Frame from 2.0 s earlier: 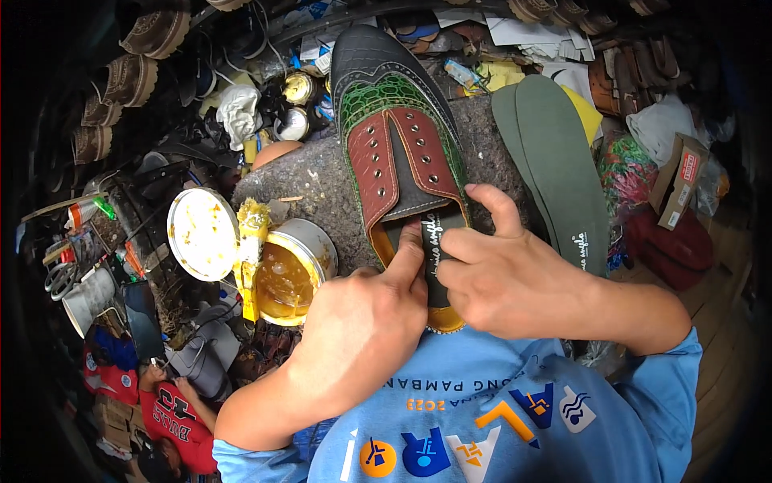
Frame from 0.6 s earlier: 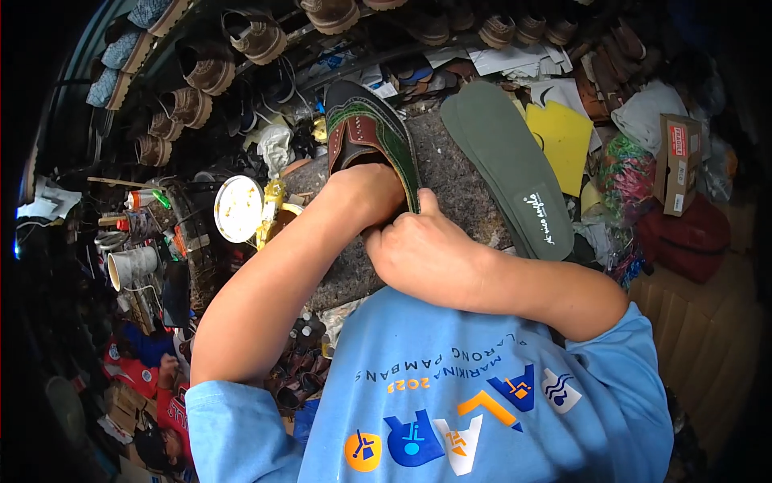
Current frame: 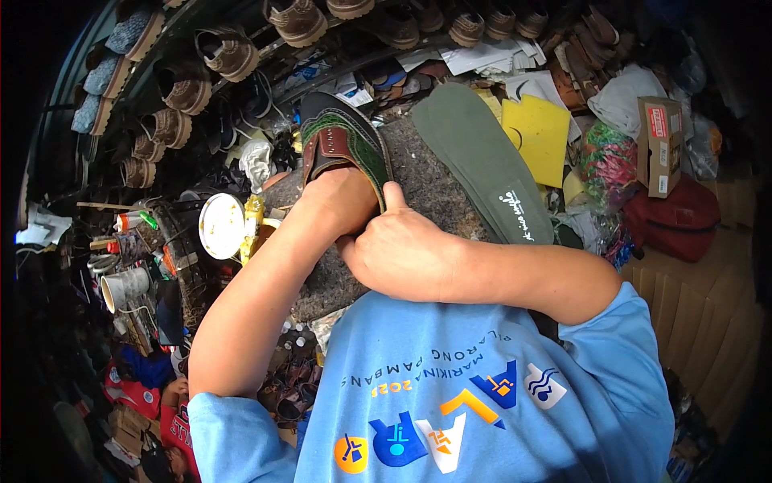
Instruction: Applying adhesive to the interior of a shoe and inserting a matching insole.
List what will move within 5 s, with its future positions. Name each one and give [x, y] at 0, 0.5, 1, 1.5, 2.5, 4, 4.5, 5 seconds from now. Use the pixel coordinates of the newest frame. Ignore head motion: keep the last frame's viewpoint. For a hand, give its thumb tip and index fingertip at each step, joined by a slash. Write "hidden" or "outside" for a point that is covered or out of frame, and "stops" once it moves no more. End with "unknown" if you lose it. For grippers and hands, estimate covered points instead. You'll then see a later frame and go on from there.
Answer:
green, brown and black brogue shoe with dark insole: [345, 151] [340, 175] [362, 172] [355, 175] [349, 175] [356, 183] [338, 188] [344, 186]
yellow-handled glue brush: [251, 227] [251, 227] [251, 227] [251, 227] [251, 227] [249, 267] [225, 290] [132, 296]
left hand: [362, 206]/[355, 206] [293, 235]/[307, 203] [365, 264]/[367, 254] [373, 284]/[388, 270] [259, 244]/[256, 226] [246, 261]/[239, 264] [192, 292]/[197, 295] [97, 333]/[99, 319]
right hand: [373, 260]/[373, 255] [407, 224]/[412, 217] [424, 226]/[434, 216] [419, 229]/[427, 221] [406, 254]/[395, 249] [410, 271]/[411, 266] [368, 195]/[351, 162] [360, 164]/[353, 155]

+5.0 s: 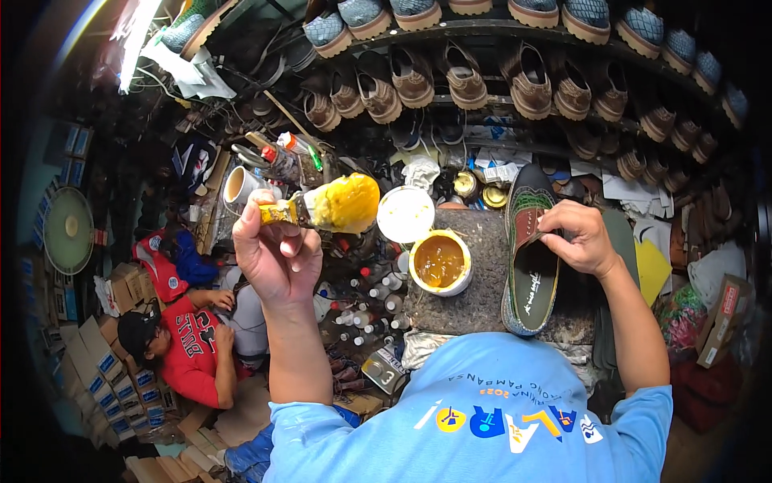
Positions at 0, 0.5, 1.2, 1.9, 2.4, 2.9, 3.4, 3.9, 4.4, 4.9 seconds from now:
yellow-handled glue brush: [308, 208] [520, 293] [529, 281] [524, 280] [530, 289] [538, 294] [533, 275] [532, 284] [527, 303] [525, 302]
left hand: [243, 206]/[261, 198] [509, 312]/[515, 298] [523, 284]/[532, 275] [509, 294]/[518, 285] [526, 296]/[528, 290] [537, 301]/[540, 298] [529, 274]/[533, 268] [533, 280]/[537, 275] [526, 302]/[538, 292] [513, 304]/[536, 302]
right hand: [546, 239]/[546, 230] [545, 238]/[535, 235] [549, 244]/[540, 237] [539, 240]/[531, 235] [541, 240]/[522, 231] [549, 243]/[533, 237] [548, 247]/[536, 241] [548, 246]/[536, 240] [548, 246]/[537, 242] [545, 247]/[527, 240]

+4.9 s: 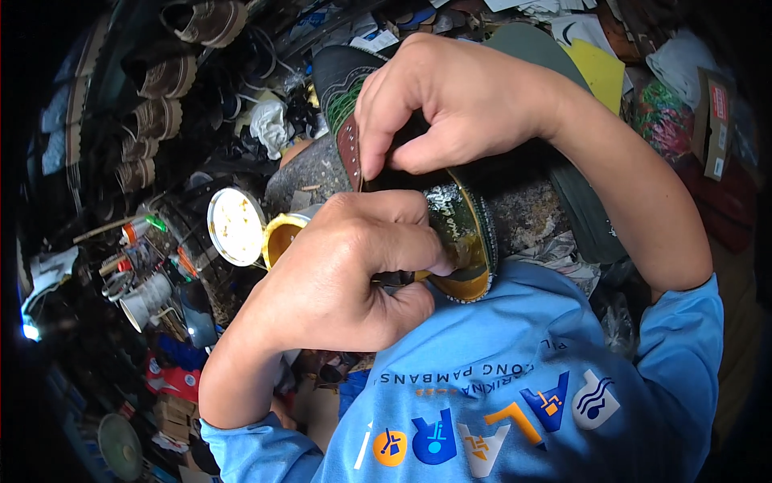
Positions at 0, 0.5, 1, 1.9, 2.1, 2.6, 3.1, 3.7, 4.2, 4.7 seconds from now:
green, brown and black brogue shoe with dark insole: [401, 178] [428, 183] [407, 176] [393, 173] [399, 171] [406, 173] [406, 178] [409, 177] [407, 177] [393, 173]
yellow-handled glue brush: [422, 273] [484, 240] [437, 217] [427, 214] [432, 224] [447, 270] [439, 237] [462, 271] [473, 285] [408, 221]
left hand: [402, 294]/[440, 263] [380, 286]/[425, 269] [392, 288]/[423, 263] [449, 292]/[461, 261] [429, 293]/[446, 263] [440, 331]/[452, 303] [429, 301]/[433, 279] [450, 336]/[458, 309] [450, 303]/[450, 309] [423, 223]/[418, 216]
right hand: [412, 158]/[374, 166] [397, 165]/[360, 174] [392, 172]/[360, 173] [407, 158]/[376, 162] [406, 165]/[374, 165] [398, 164]/[369, 165] [388, 164]/[359, 171] [388, 165]/[359, 170] [387, 164]/[358, 168] [417, 167]/[386, 166]

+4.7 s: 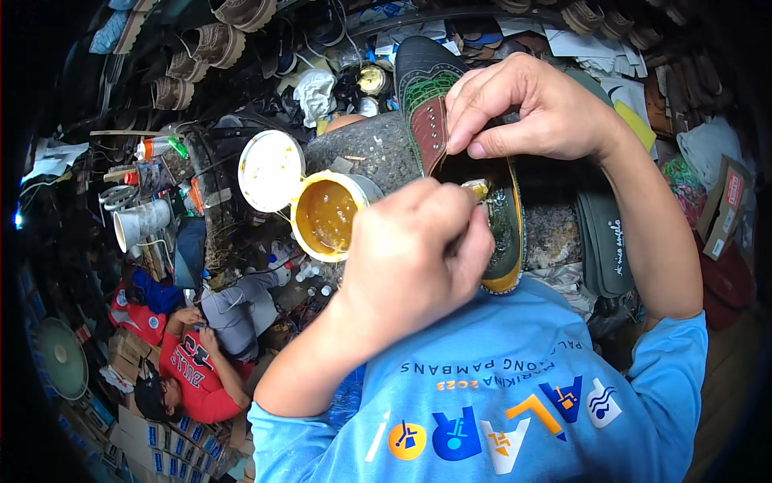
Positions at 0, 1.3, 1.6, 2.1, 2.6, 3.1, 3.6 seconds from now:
green, brown and black brogue shoe with dark insole: [458, 161] [464, 163] [465, 161] [464, 161] [464, 159] [479, 151] [295, 52]
yellow-handled glue brush: [468, 203] [494, 229] [484, 226] [496, 210] [263, 227] [303, 223] [303, 223]
left hand: [476, 211]/[475, 203] [455, 288]/[491, 273] [467, 281]/[494, 261] [470, 285]/[480, 265] [268, 285]/[251, 274] [476, 309]/[459, 274] [430, 298]/[307, 369]
right hand: [480, 162]/[455, 152] [471, 157]/[444, 150] [473, 153]/[443, 147] [468, 159]/[444, 152] [476, 152]/[457, 147] [516, 144]/[513, 146] unknown

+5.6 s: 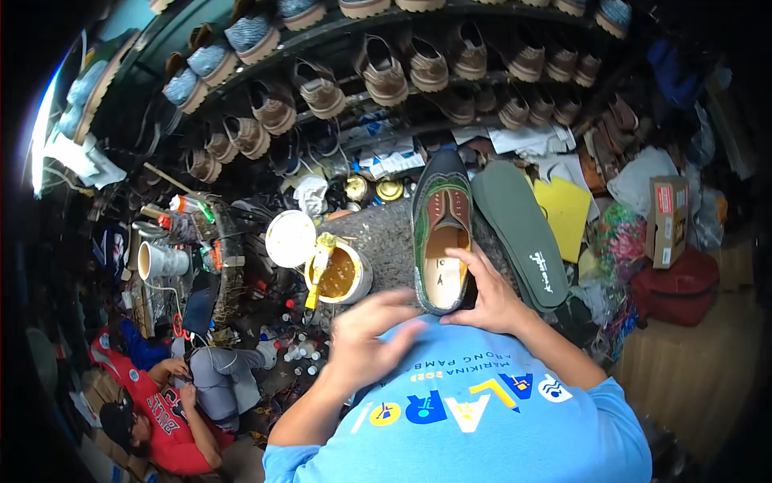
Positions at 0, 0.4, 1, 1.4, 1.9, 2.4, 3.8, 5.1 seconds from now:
green, brown and black brogue shoe with tan interior: [443, 229] [440, 230] [423, 231] stops
yellow-handled glue brush: [318, 268] [315, 269] [295, 291] [296, 279] [233, 287] [314, 295] [421, 237] [417, 255]
left hand: [409, 315]/[398, 299] [318, 303]/[301, 278] [288, 288]/[286, 290] [260, 281]/[270, 289] [181, 281]/[201, 284] [234, 329]/[246, 298] [420, 253]/[413, 257] [424, 275]/[426, 273]
right hand: [441, 324]/[449, 245] [440, 321]/[460, 278] [443, 316]/[452, 278] [446, 314]/[460, 273] [447, 316]/[455, 262] [440, 314]/[450, 253] [431, 325]/[445, 261] [446, 332]/[462, 259]

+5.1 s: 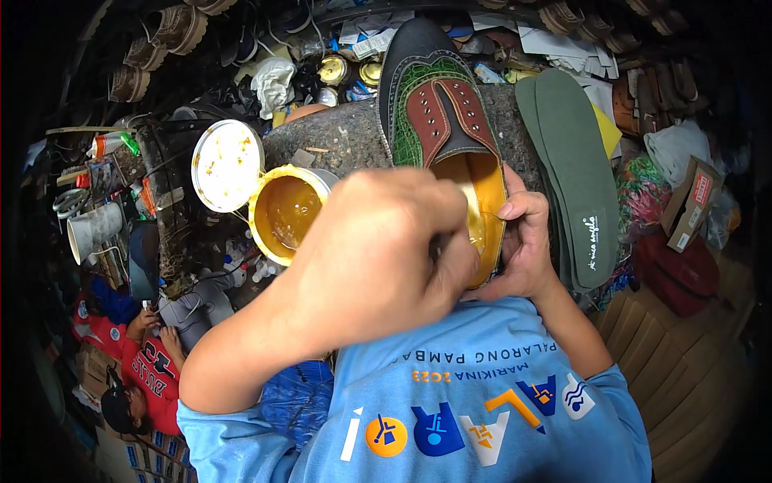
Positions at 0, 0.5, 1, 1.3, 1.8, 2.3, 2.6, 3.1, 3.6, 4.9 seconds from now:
yellow-handled glue brush: [456, 235] [437, 228] [444, 260] [421, 166] [420, 191] [460, 253] [438, 270] [222, 256] [266, 299] [448, 181]
left hand: [451, 247]/[454, 244] [417, 241]/[439, 224] [419, 276]/[457, 266] [387, 236]/[424, 223] [413, 263]/[435, 237] [462, 299]/[482, 296] [415, 288]/[427, 273] [196, 268]/[200, 270] [204, 267]/[214, 285] [451, 203]/[437, 202]
right hand: [459, 304]/[500, 209] [461, 307]/[504, 212] [447, 299]/[484, 220] [442, 292]/[475, 216] [437, 291]/[473, 216] [439, 288]/[472, 206] [436, 286]/[471, 198] [439, 287]/[475, 197] [442, 283]/[478, 195] [449, 281]/[480, 193]

